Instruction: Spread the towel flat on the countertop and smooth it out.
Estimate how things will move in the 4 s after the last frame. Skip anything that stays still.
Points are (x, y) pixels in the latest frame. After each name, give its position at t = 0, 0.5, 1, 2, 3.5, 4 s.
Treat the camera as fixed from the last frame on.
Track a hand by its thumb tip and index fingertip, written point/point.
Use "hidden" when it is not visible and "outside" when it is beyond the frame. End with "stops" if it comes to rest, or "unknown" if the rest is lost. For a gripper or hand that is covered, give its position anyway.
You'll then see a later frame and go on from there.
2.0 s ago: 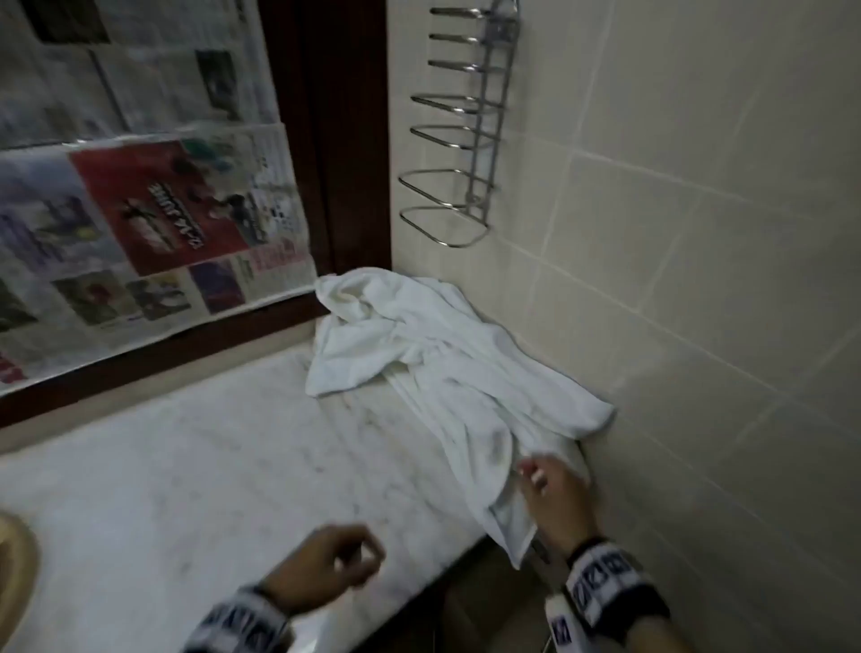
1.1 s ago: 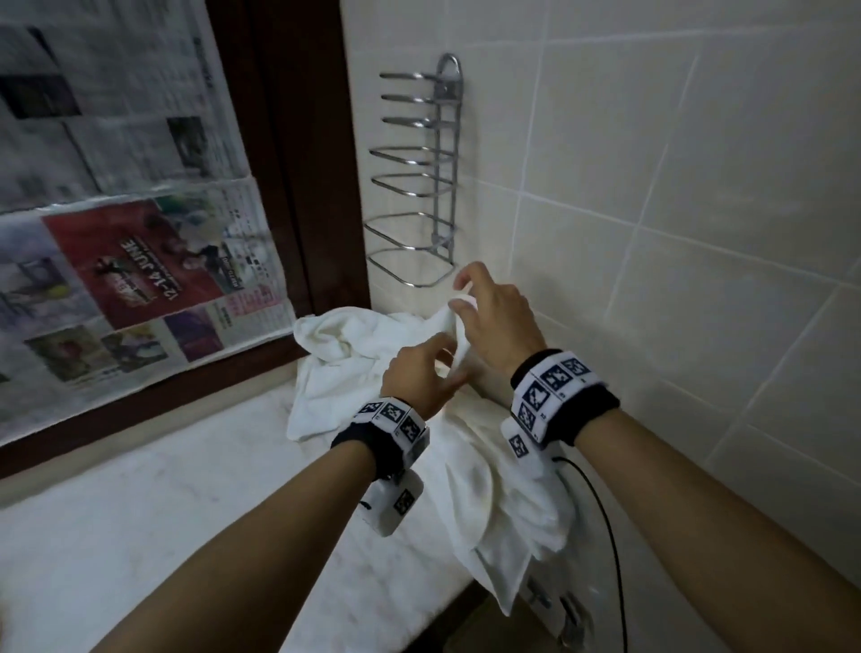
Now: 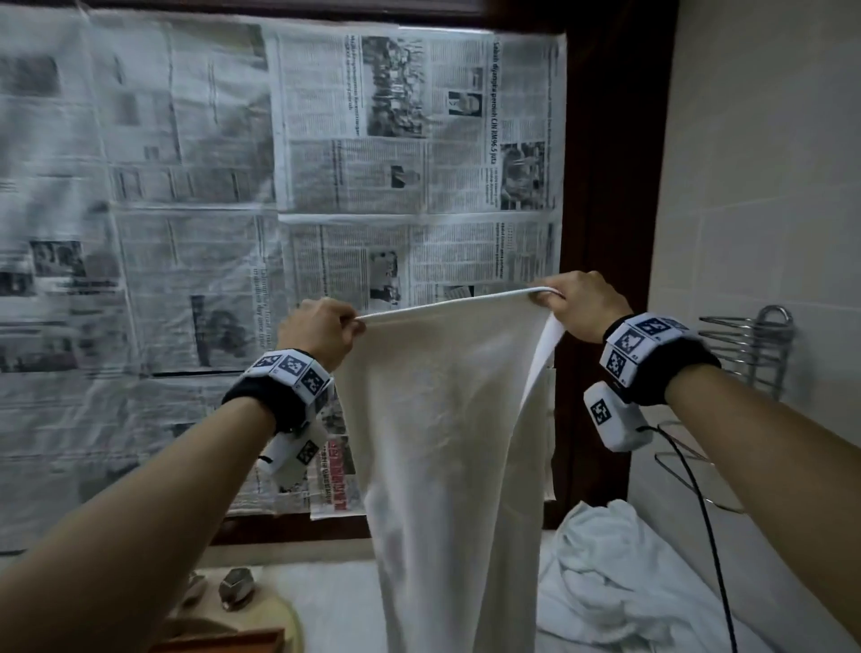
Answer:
white hand towel: (451, 464) (445, 461) (437, 426) outside outside outside
left hand: (361, 319)/(357, 329) (317, 275)/(311, 294) (281, 163)/(271, 190) outside outside outside
right hand: (530, 294)/(538, 308) (563, 274)/(575, 299) (596, 180)/(587, 194) outside outside outside

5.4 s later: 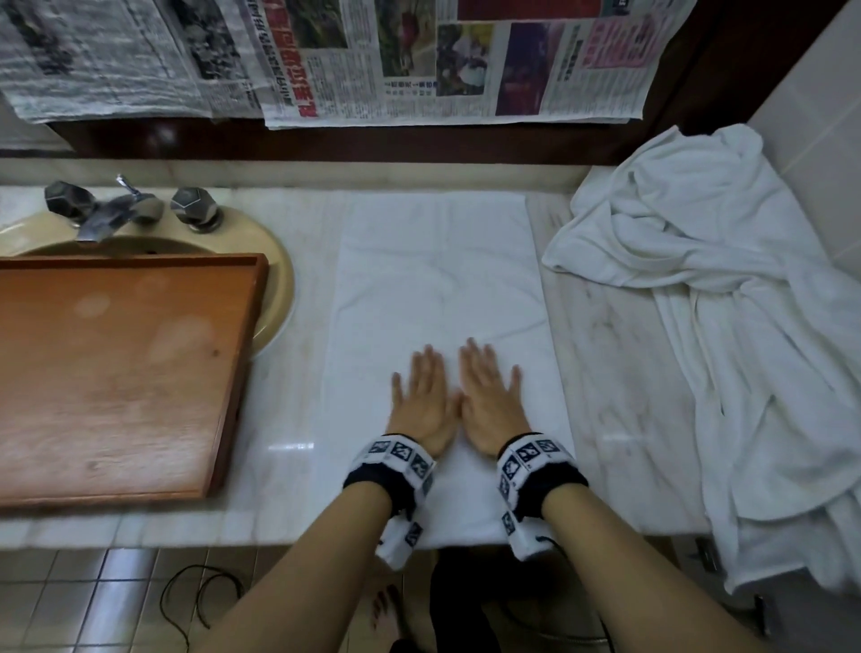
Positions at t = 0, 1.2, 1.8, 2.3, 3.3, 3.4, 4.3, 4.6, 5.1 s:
white hand towel: (441, 343) (441, 356) (446, 339) (447, 328) (439, 312) (439, 322) (437, 365) (436, 368) (432, 359)
left hand: (449, 384)/(428, 351) (370, 325)/(337, 305) (441, 275)/(430, 256) (411, 255)/(396, 238) (375, 234)/(369, 213) (373, 235)/(364, 213) (357, 369)/(343, 338) (392, 421)/(390, 383) (417, 377)/(408, 344)
right hand: (464, 390)/(472, 348) (504, 329)/(526, 301) (450, 291)/(452, 262) (475, 269)/(481, 242) (485, 240)/(499, 216) (484, 238)/(503, 216) (513, 378)/(531, 347) (471, 429)/(478, 386) (434, 389)/(438, 352)

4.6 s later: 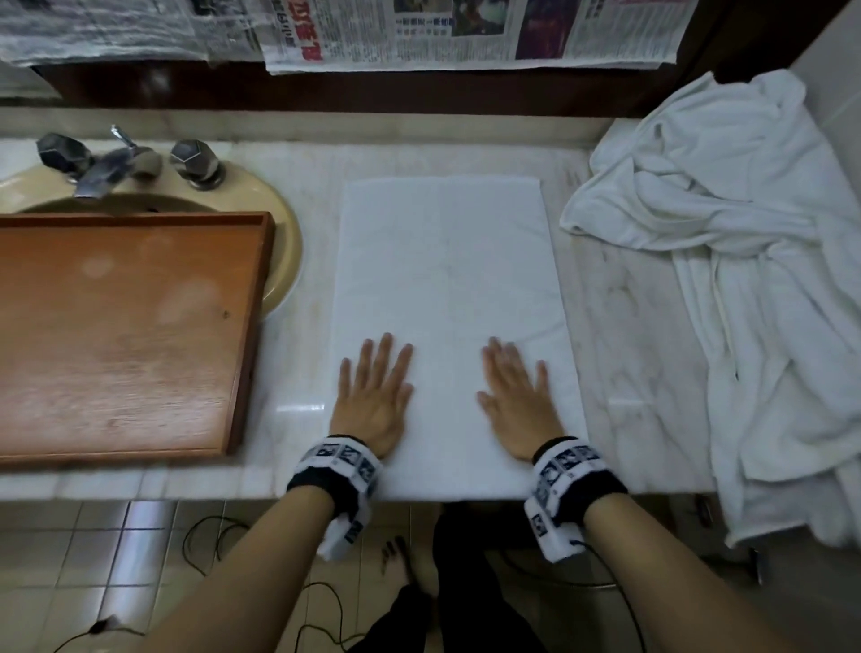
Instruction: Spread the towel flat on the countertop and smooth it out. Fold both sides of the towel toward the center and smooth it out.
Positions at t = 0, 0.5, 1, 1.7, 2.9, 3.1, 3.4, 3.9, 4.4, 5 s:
white hand towel: (451, 330) (446, 323) (449, 317) (454, 329) (402, 312) (394, 316) (393, 315) (392, 313) (389, 317) (385, 344)
left hand: (405, 383)/(403, 345) (429, 340)/(420, 306) (384, 244)/(374, 220) (378, 244)/(367, 216) (364, 243)/(357, 268) (345, 253)/(344, 282) (339, 246)/(339, 263) (326, 249)/(327, 267) (330, 256)/(328, 275) (340, 247)/(325, 264)
right hand: (483, 391)/(491, 349) (447, 351)/(450, 314) (481, 231)/(480, 204) (508, 171)/(508, 170) (373, 147)/(375, 153) (359, 165)/(362, 169) (373, 178)/(370, 180) (367, 177)/(371, 174) (364, 209)/(358, 178) (429, 332)/(423, 324)

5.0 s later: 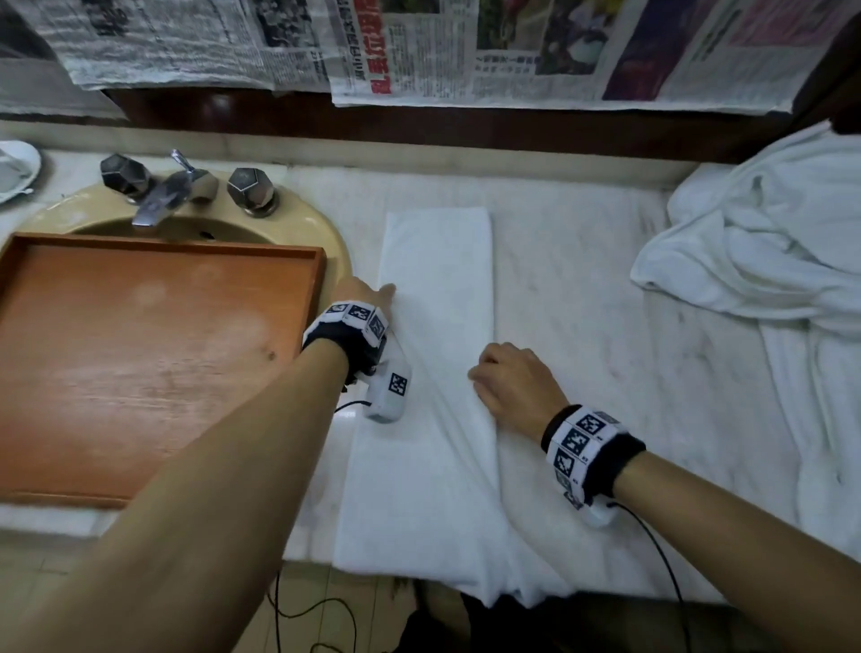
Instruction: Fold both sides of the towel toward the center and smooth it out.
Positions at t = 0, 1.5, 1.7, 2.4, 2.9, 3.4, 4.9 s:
white hand towel: (433, 397) (434, 392) (432, 389) (428, 392) (434, 379) (436, 375) (436, 391)
left hand: (392, 288)/(374, 304) (402, 556)/(369, 550) (369, 579)/(357, 534) (353, 561)/(353, 561) (361, 562)/(344, 572) (358, 541)/(346, 559) (359, 430)/(355, 442)
right hand: (482, 389)/(475, 380) (470, 548)/(481, 417) (469, 559)/(480, 419) (455, 501)/(451, 422) (377, 465)/(370, 467) (360, 448)/(368, 451) (381, 365)/(369, 374)

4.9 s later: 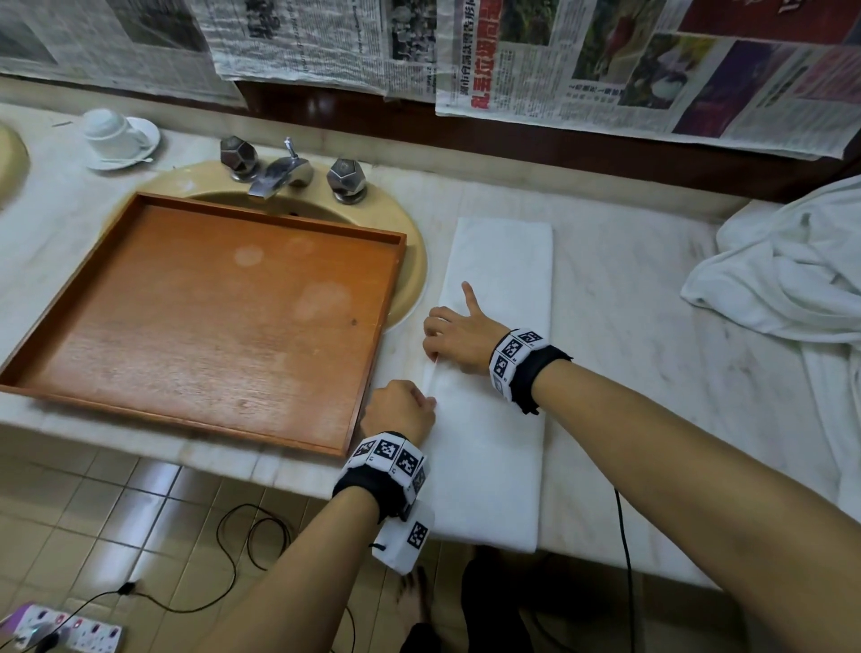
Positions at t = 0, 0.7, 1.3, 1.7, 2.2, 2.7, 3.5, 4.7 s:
white hand towel: (484, 384) (490, 386) (501, 389) (515, 362) (510, 375) (510, 375) (517, 381) (525, 372)
left hand: (430, 398)/(425, 408) (486, 344)/(466, 310) (508, 320)/(502, 289) (519, 296)/(519, 265) (492, 304)/(483, 274) (493, 344)/(481, 308) (474, 383)/(469, 368) (479, 361)/(469, 375)
right hand: (453, 342)/(440, 350) (514, 349)/(531, 312) (535, 344)/(557, 310) (565, 297)/(579, 268) (594, 315)/(609, 286) (556, 354)/(573, 320) (490, 341)/(484, 349) (501, 304)/(480, 309)

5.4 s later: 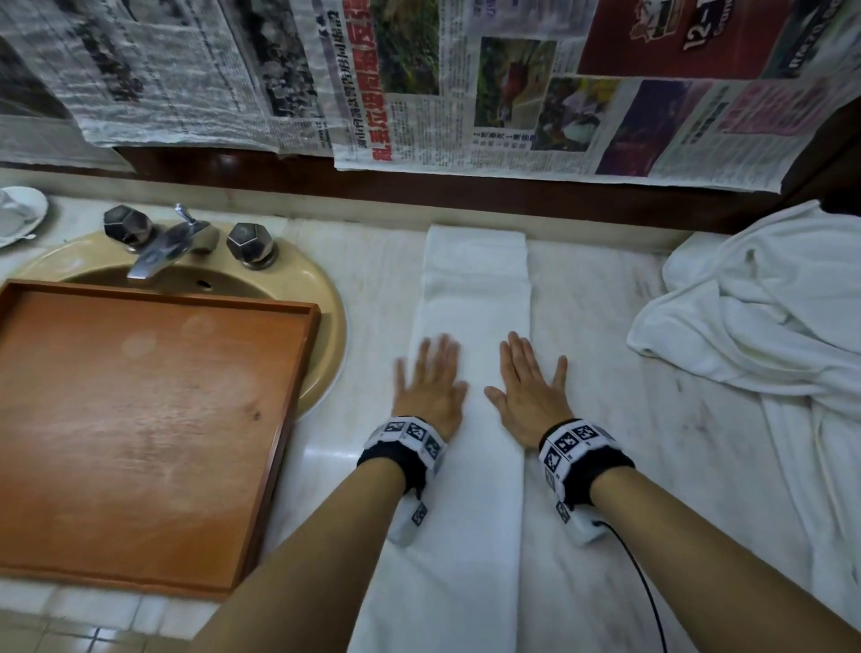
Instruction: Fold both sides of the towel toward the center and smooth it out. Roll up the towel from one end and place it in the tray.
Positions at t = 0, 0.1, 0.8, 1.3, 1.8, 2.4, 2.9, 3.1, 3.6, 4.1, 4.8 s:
white hand towel: (471, 431) (467, 424) (465, 421) (458, 451) (458, 451) (460, 454) (459, 434) (456, 451) (455, 466) (448, 489) (452, 492)
left hand: (450, 373)/(429, 338) (414, 359)/(377, 339) (439, 365)/(437, 328) (365, 462)/(348, 420) (392, 542)/(382, 482) (420, 581)/(420, 520) (428, 499)/(426, 444) (400, 587)/(403, 522) (394, 610)/(392, 543) (341, 634)/(345, 636) (380, 616)/(382, 554)
right hand: (489, 386)/(505, 345) (488, 386)/(505, 344) (492, 365)/(508, 327) (545, 466)/(565, 422) (492, 561)/(515, 503) (471, 591)/(492, 529) (464, 512)/(479, 456) (481, 585)/(498, 523) (485, 616)/(507, 553) outside/(452, 650) outside/(458, 602)

